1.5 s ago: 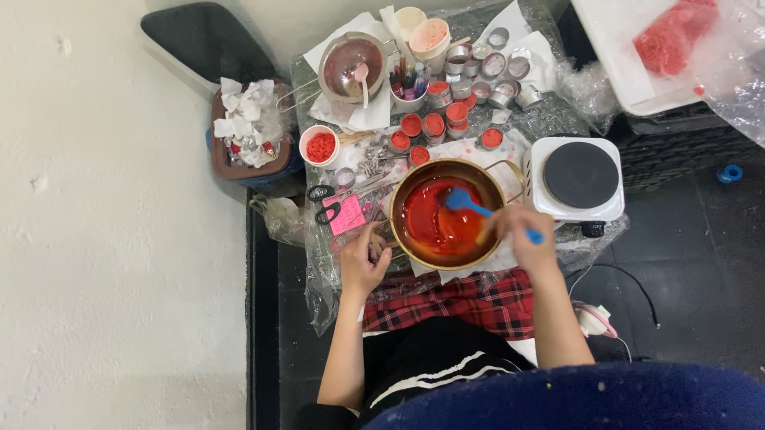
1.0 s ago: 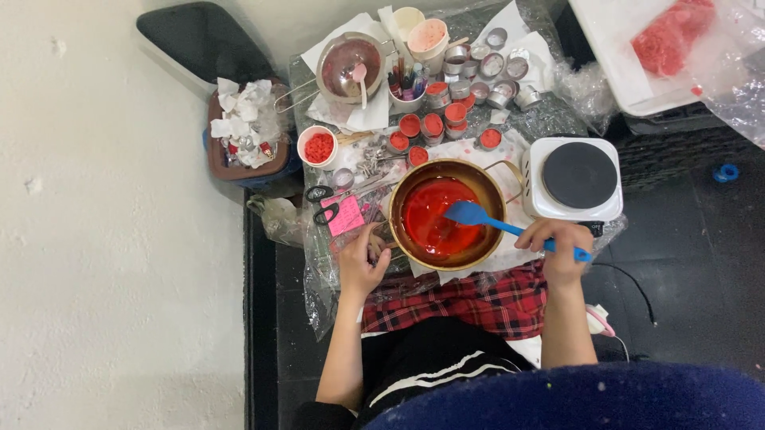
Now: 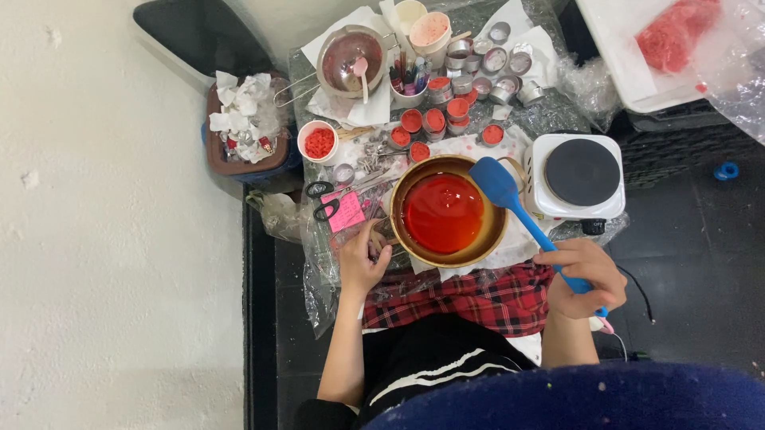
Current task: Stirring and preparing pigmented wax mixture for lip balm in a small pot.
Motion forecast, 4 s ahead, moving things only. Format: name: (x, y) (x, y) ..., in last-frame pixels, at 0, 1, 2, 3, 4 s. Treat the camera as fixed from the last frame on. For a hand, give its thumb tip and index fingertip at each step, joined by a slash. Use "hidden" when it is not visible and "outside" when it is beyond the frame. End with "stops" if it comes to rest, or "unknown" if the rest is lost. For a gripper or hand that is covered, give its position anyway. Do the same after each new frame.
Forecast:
blue silicone spatula: (534, 231) (507, 225) (494, 222) (490, 245) (477, 246)
right hand: (608, 297)/(565, 266) (547, 241)/(541, 239) (500, 235)/(494, 230) (519, 231)/(508, 256) (495, 242)/(492, 256)

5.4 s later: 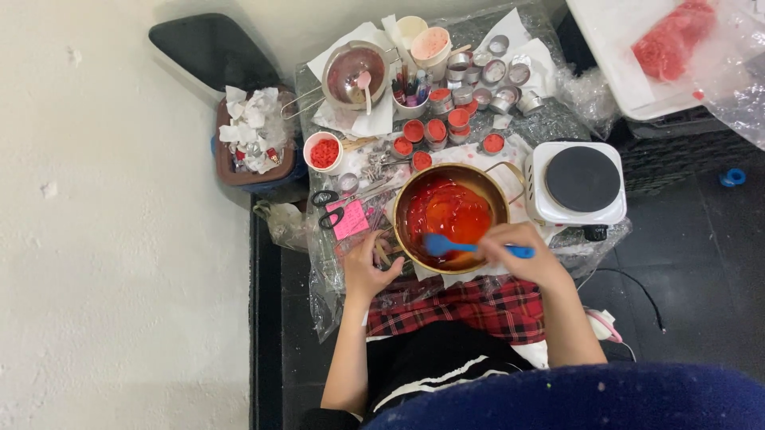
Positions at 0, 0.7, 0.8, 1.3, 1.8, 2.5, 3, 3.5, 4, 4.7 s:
blue silicone spatula: (477, 248) (479, 244) (503, 234) (485, 220) (500, 238) (497, 236) (493, 213) (494, 240) (522, 230) (539, 233)
right hand: (484, 247)/(483, 261) (497, 238)/(499, 256) (538, 203)/(521, 240) (489, 223)/(489, 238) (527, 215)/(521, 243) (521, 216)/(517, 241) (501, 215)/(492, 224) (520, 222)/(516, 246) (555, 217)/(541, 245) (563, 264)/(551, 269)

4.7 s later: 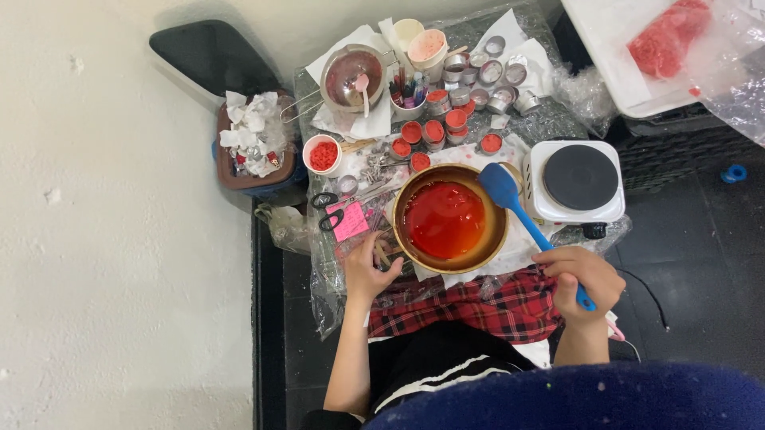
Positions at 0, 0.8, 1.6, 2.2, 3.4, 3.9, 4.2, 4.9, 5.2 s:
blue silicone spatula: (535, 234) (491, 227) (484, 230) (511, 237) (483, 223) (498, 251) (526, 239) (523, 234) (475, 235)
right hand: (559, 264)/(548, 269) (499, 240)/(494, 238) (490, 237)/(485, 241) (550, 213)/(531, 246) (493, 232)/(488, 239) (523, 238)/(523, 261) (578, 262)/(554, 264) (547, 234)/(534, 240) (483, 239)/(484, 241)

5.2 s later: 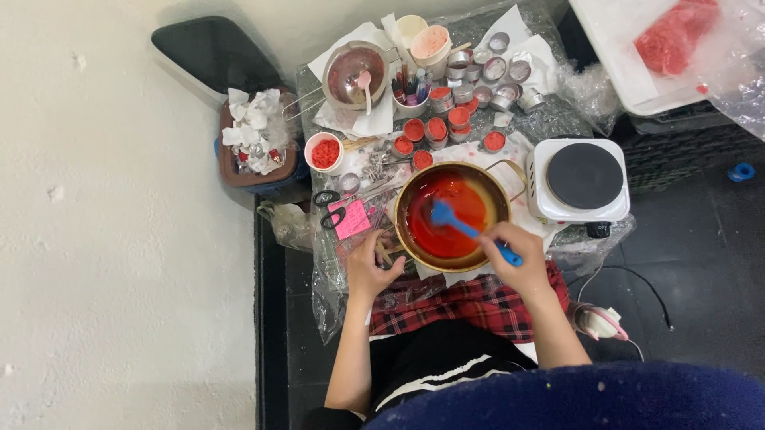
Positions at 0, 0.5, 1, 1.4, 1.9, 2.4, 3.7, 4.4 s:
blue silicone spatula: (476, 235) (479, 249) (513, 244) (517, 235) (497, 244) (491, 221) (518, 218) (511, 181)
left hand: (403, 258)/(387, 231) (402, 257)/(385, 231) (403, 258)/(387, 231) (403, 258)/(387, 232) (407, 251)/(392, 227) (404, 229)/(385, 204) (407, 248)/(389, 222) (396, 249)/(386, 221)
right hand: (483, 239)/(484, 241) (497, 239)/(489, 253) (548, 225)/(533, 246) (548, 215)/(534, 238) (513, 246)/(512, 250) (509, 219)/(507, 215) (533, 225)/(530, 220) (512, 157)/(524, 162)

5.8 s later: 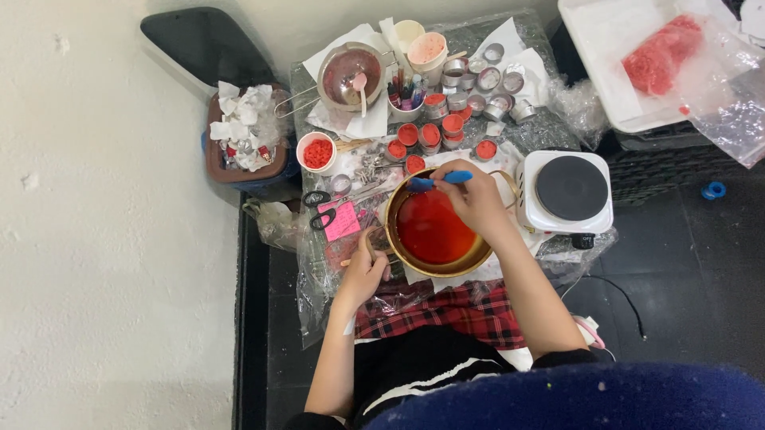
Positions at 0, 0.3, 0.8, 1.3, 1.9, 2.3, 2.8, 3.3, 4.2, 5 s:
blue silicone spatula: (439, 180) (425, 197) (468, 245) (495, 242) (484, 258) (458, 266) (432, 258) (440, 249) (438, 252) (443, 260)
right hand: (440, 183)/(440, 176) (430, 205)/(424, 197) (470, 251)/(469, 252) (504, 235)/(498, 249) (500, 246)/(496, 269) (460, 264)/(458, 271) (433, 266)/(428, 267) (449, 253)/(440, 259) (444, 257)/(438, 265) (448, 265)/(444, 277)

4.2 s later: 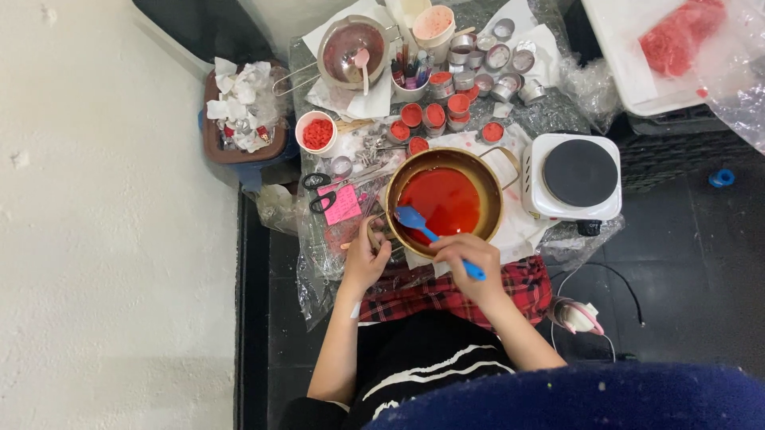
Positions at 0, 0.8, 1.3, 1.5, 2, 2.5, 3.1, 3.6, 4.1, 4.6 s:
blue silicone spatula: (440, 242) (444, 251) (438, 248) (454, 241) (454, 236) (467, 247) (499, 234) (501, 251) (471, 259) (439, 269)
gold two-handled pot: (443, 204) (445, 203) (445, 202) (444, 203) (446, 203) (446, 205) (446, 203) (447, 204) (441, 219) (438, 219)
left hand: (387, 242)/(379, 219) (389, 241)/(381, 220) (394, 245)/(380, 222) (394, 245)/(383, 224) (396, 244)/(384, 224) (396, 245)/(384, 224) (395, 245)/(383, 224) (395, 244)/(384, 224) (369, 225)/(362, 203) (364, 221)/(363, 201)
right hand: (446, 248)/(439, 256) (450, 256)/(446, 268) (449, 246)/(434, 261) (484, 234)/(461, 251) (452, 260)/(445, 249) (466, 263)/(462, 258) (506, 232)/(495, 233) (517, 234)/(504, 252) (475, 268)/(476, 260) (443, 281)/(447, 274)

